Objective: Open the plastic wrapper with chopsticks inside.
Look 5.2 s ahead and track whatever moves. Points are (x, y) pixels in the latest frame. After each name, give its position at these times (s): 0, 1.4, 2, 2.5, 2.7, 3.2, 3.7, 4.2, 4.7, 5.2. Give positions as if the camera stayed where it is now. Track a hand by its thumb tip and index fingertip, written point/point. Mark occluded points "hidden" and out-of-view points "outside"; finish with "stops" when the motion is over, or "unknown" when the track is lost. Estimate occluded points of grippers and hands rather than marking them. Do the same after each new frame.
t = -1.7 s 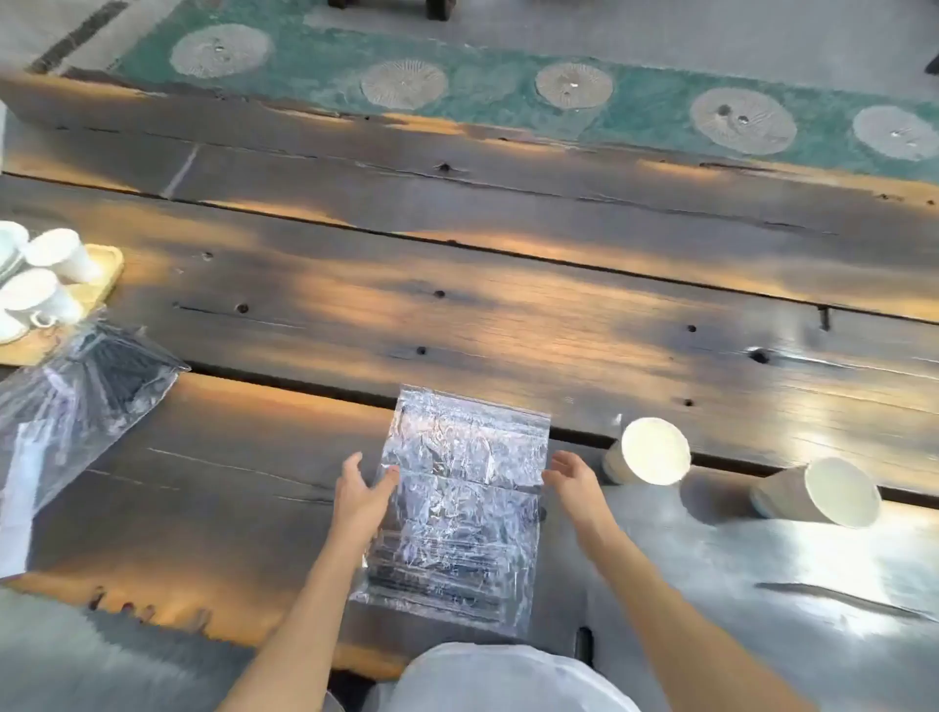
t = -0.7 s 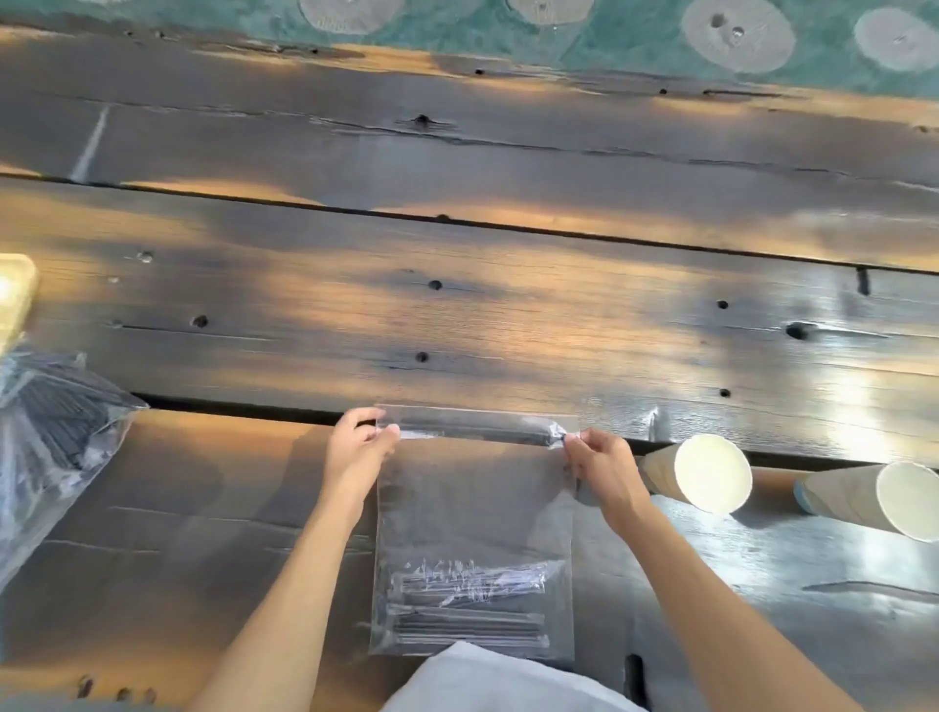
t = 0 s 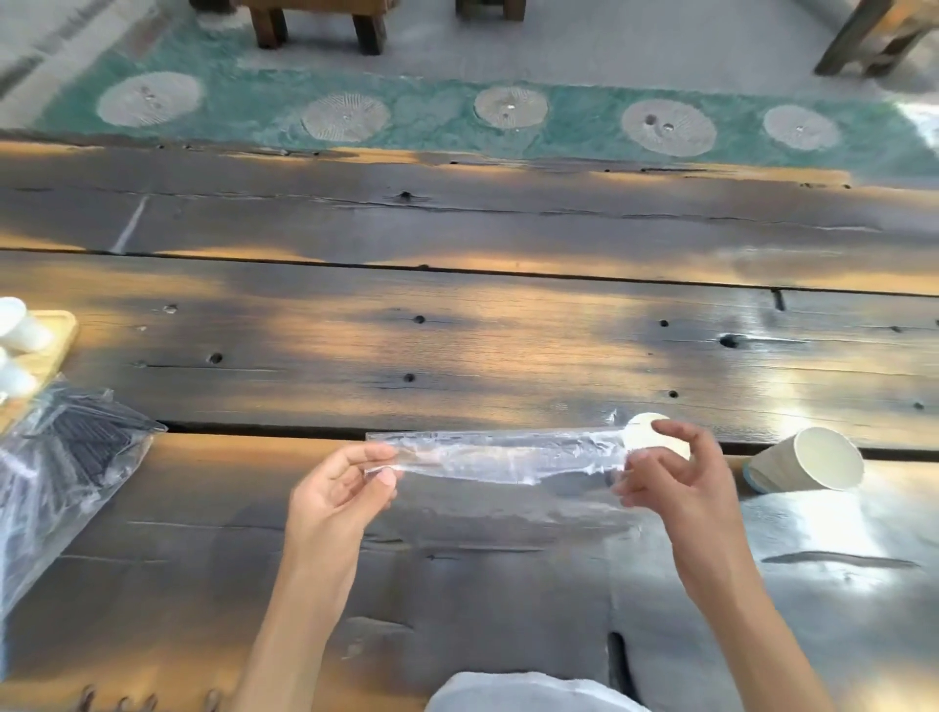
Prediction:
clear plastic wrapper: (506, 499) (587, 578) (574, 510) (564, 511) (560, 507) (578, 507) (633, 510) (634, 511) (639, 478) (694, 337)
bunch of bare black chopsticks: hidden hidden hidden hidden hidden hidden (649, 581) (655, 608) (636, 597) (576, 484)
bunch of plastic-sleeved chopsticks: hidden hidden hidden hidden hidden hidden (649, 581) (655, 608) (636, 597) (576, 483)
left hand: (394, 475)/(397, 455) (536, 533)/(527, 468) (493, 474)/(502, 482) (410, 444)/(435, 449) (400, 443)/(419, 443) (397, 430)/(375, 390) (517, 443)/(510, 450) (494, 423)/(499, 420) (412, 372)/(389, 323) (556, 462)/(587, 480)
right hand: (631, 457)/(648, 433) (607, 476)/(603, 504) (706, 446)/(690, 376) (699, 469)/(685, 471) (693, 463)/(680, 475) (693, 464)/(675, 472) (694, 465)/(683, 480) (692, 480)/(689, 503) (740, 458)/(704, 470) (847, 378)/(842, 393)

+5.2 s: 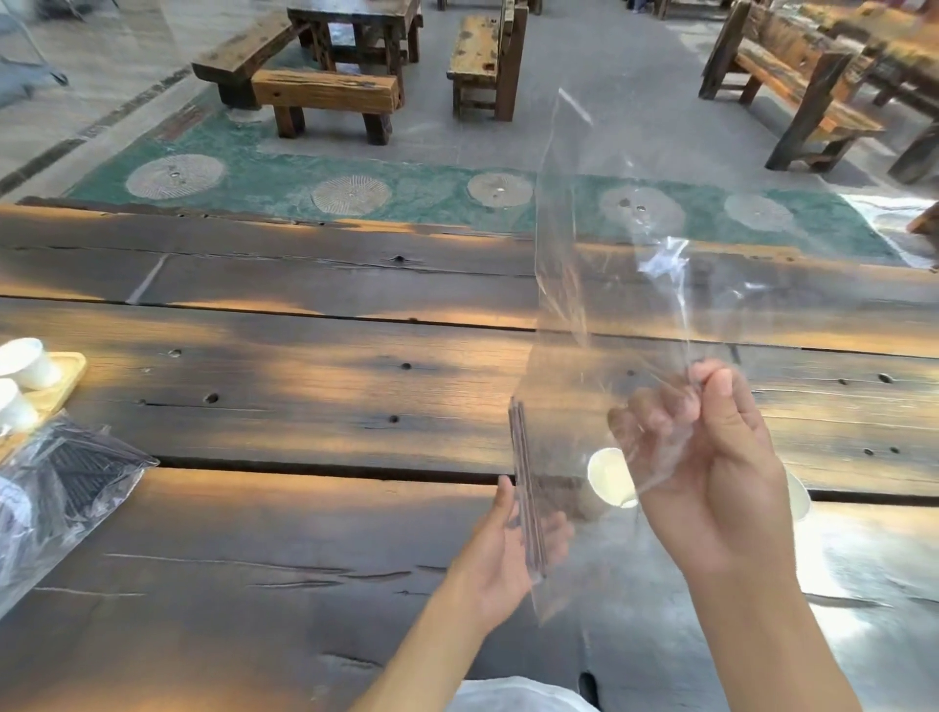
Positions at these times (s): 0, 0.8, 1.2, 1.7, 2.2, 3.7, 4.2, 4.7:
clear plastic wrapper: (616, 360) (517, 397) (508, 414) (523, 451) (556, 517) (564, 581) (568, 549) (542, 479)
bunch of bare black chopsticks: (524, 484) (375, 470) (363, 475) (368, 471) (395, 473) (478, 512) (505, 485) (531, 459)
bunch of plastic-sleeved chopsticks: (524, 484) (379, 474) (366, 479) (370, 475) (398, 476) (479, 512) (505, 485) (531, 458)
left hand: (516, 479)/(548, 501) (405, 472)/(393, 438) (395, 475)/(384, 442) (389, 469)/(385, 434) (393, 442)/(423, 442) (423, 452)/(432, 458) (398, 400)/(404, 409) (387, 463)/(397, 468)
right hand: (700, 373)/(689, 380) (703, 397)/(693, 363) (659, 411)/(662, 412) (664, 435)/(671, 460) (539, 494)/(497, 443) (467, 473)/(470, 491) unknown

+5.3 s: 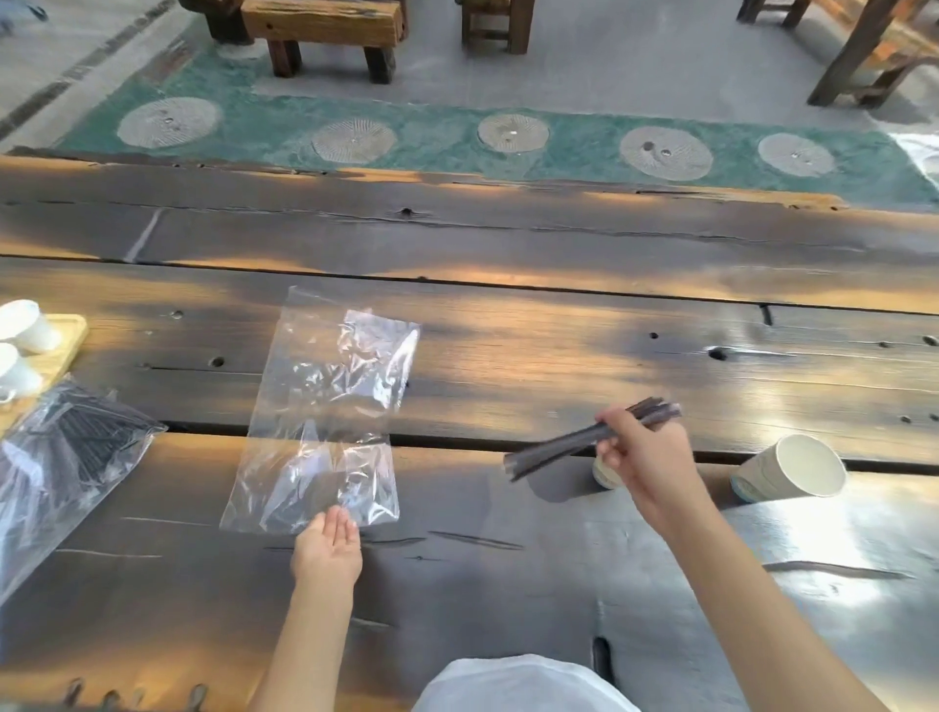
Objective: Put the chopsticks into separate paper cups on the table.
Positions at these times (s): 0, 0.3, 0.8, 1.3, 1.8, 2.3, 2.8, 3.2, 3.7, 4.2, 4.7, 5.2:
clear plastic wrapper: (326, 418) (303, 465) (310, 455) stops
bunch of bare black chopsticks: (590, 437) (525, 537) (510, 525) (504, 522) (504, 522) (505, 524) (501, 519) (496, 522) (493, 512) (495, 510) (564, 480) (719, 449)
bunch of plastic-sleeved chopsticks: (590, 440) (526, 539) (519, 526) (519, 527) (519, 527) (529, 523) (526, 513) stops
left hand: (326, 520)/(334, 510) (354, 524)/(356, 523) (337, 539)/(345, 544) (444, 516)/(446, 513) (449, 506)/(447, 519) (459, 511)/(451, 514) (470, 499)/(468, 511) (477, 499)/(484, 515) (492, 488)/(500, 502) (515, 482)/(521, 502) (561, 486)/(559, 518) (527, 515)/(532, 529)
right hand: (600, 417)/(602, 422) (527, 500)/(534, 506) (517, 470)/(523, 487) (572, 525)/(561, 525) (541, 521)/(534, 528) (529, 509)/(531, 518) (510, 511)/(515, 522) (510, 511)/(512, 513) (497, 504)/(515, 509) (507, 466)/(510, 480) (575, 441)/(576, 457) (748, 425)/(740, 438)

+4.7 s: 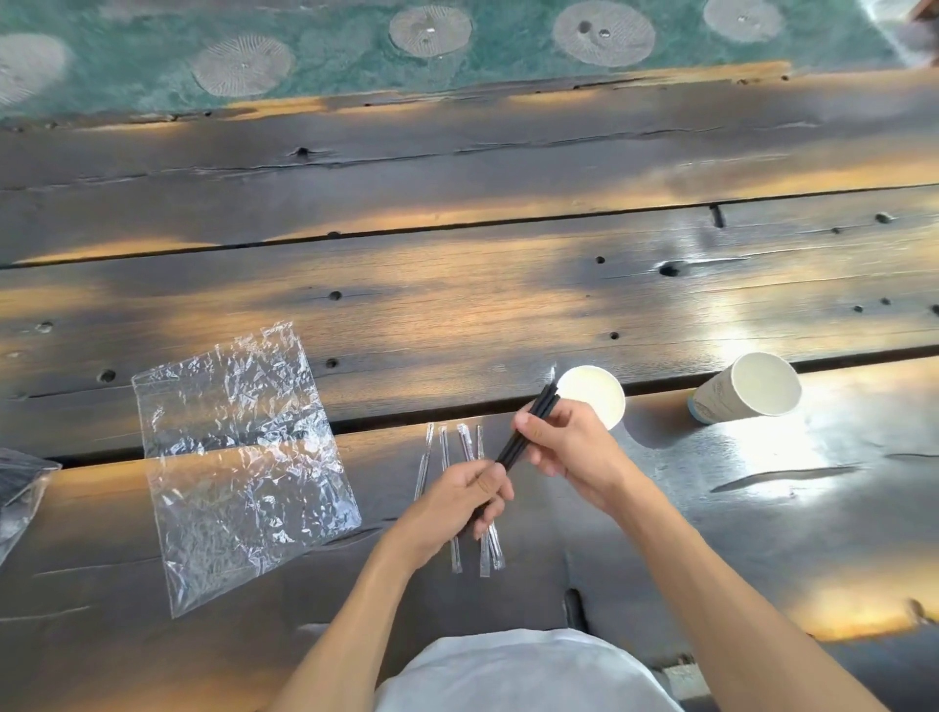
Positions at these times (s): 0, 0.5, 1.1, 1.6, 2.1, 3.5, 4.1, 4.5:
bunch of bare black chopsticks: (514, 448) (674, 382) (615, 393) stops
bunch of plastic-sleeved chopsticks: (472, 499) (472, 499) (472, 499) (463, 496) (460, 503) (561, 532) (665, 473) (672, 464)
left hand: (505, 464)/(509, 496) (481, 488)/(489, 500) (452, 483)/(461, 491) (415, 493)/(406, 469) (449, 494)/(452, 479) (564, 535)/(576, 554) (665, 509)/(682, 529) (692, 507)/(690, 533)
right hand: (514, 413)/(518, 430) (701, 360)/(693, 375) (663, 362)/(664, 346) (500, 483)/(486, 481) (470, 488)/(463, 487) (569, 524)/(578, 533) (683, 492)/(698, 493) (709, 472)/(713, 478)

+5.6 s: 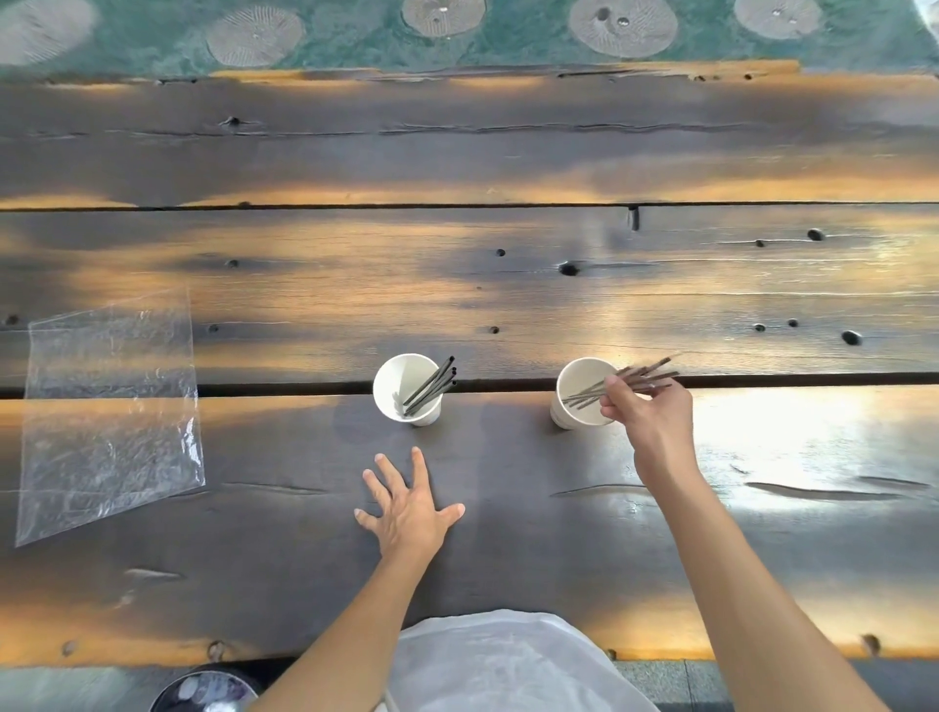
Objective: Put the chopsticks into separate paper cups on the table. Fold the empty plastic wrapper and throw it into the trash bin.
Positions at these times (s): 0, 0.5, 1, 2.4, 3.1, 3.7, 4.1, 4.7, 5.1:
clear plastic wrapper: (111, 414) (111, 414) (111, 414) (268, 430) (265, 434) (260, 502) (267, 510) (280, 516) (286, 513)
left hand: (459, 502)/(411, 448) (451, 509)/(414, 451) (244, 505)/(223, 477) (179, 404)/(167, 382) (156, 375)/(177, 384) (140, 430)/(158, 444) (167, 483)/(160, 454) (175, 493)/(163, 471) (179, 496)/(164, 473)
right hand: (611, 378)/(611, 381) (567, 391)/(571, 358) (387, 484)/(376, 485) (328, 401)/(333, 396) (330, 370)/(316, 398) (325, 392)/(308, 419) (325, 420)/(318, 443) (334, 472)/(344, 454) (326, 462)/(334, 455)

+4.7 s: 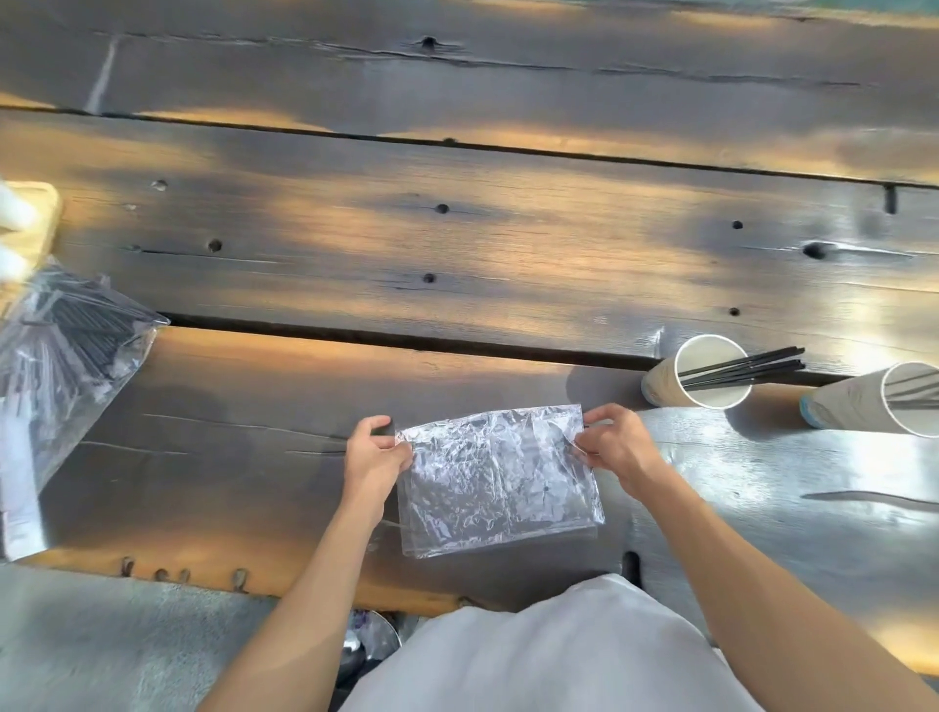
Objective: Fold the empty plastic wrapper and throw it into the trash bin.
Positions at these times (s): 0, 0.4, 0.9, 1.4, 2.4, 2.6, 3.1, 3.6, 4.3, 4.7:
clear plastic wrapper: (497, 480) (504, 479) (507, 476) (529, 471) (515, 431) (516, 430) (511, 418) (511, 417) (509, 444) (510, 447)
left hand: (407, 448)/(387, 422) (412, 451)/(390, 425) (414, 447)/(395, 420) (495, 475)/(504, 469) (464, 397)/(462, 379) (471, 390)/(472, 380) (445, 407)/(455, 398) (434, 405)/(450, 400) (445, 416)/(447, 409) (447, 406)/(452, 398)
right hand: (581, 447)/(584, 429) (573, 436)/(580, 429) (587, 423)/(583, 430) (594, 416)/(596, 412) (581, 423)/(564, 409) (586, 423)/(566, 408) (588, 401)/(588, 400) (591, 369)/(551, 406) (574, 395)/(555, 417) (565, 404)/(552, 424)

